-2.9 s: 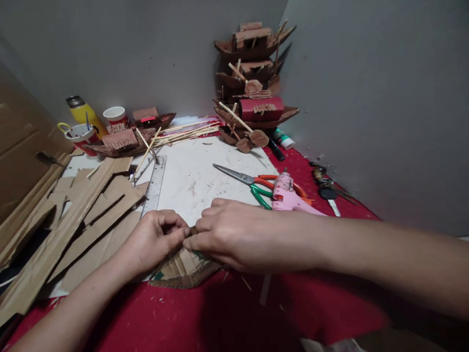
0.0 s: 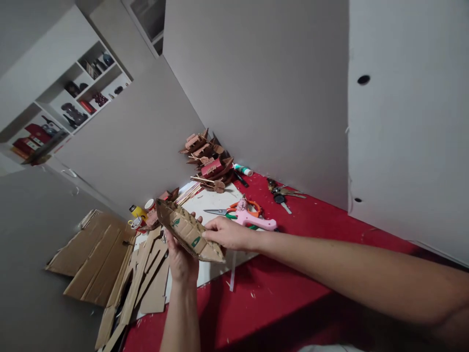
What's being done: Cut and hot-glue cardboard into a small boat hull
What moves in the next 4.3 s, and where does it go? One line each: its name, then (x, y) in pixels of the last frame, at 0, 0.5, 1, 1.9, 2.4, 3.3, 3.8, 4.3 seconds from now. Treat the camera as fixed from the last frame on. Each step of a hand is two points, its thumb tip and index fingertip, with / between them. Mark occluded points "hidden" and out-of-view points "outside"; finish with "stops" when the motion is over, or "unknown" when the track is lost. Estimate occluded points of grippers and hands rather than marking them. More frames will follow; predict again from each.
unpainted cardboard boat hull: (189, 233) (188, 239) (198, 242) (229, 266) (234, 274) (233, 277) (237, 280) (224, 277)
left hand: (169, 226)/(184, 214) (172, 226)/(189, 220) (181, 226)/(200, 222) (203, 230)/(204, 224) (206, 232)/(212, 234) (207, 233)/(214, 238) (208, 235)/(214, 243) (199, 234)/(203, 238)
right hand: (204, 237)/(211, 244) (199, 217)/(207, 229) (205, 223)/(211, 232) (214, 227)/(215, 234) (215, 233)/(218, 240) unknown

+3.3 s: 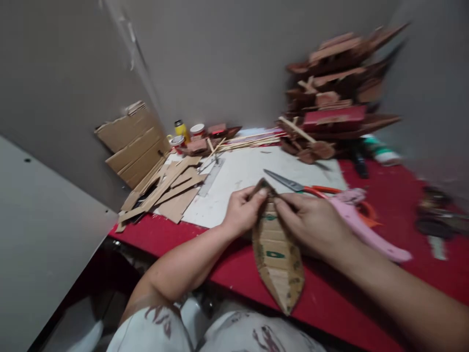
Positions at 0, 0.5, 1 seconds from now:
unpainted cardboard boat hull: (277, 249) (273, 251) (264, 242)
left hand: (273, 189)/(273, 199) (271, 192)/(268, 203) (259, 183)/(256, 190)

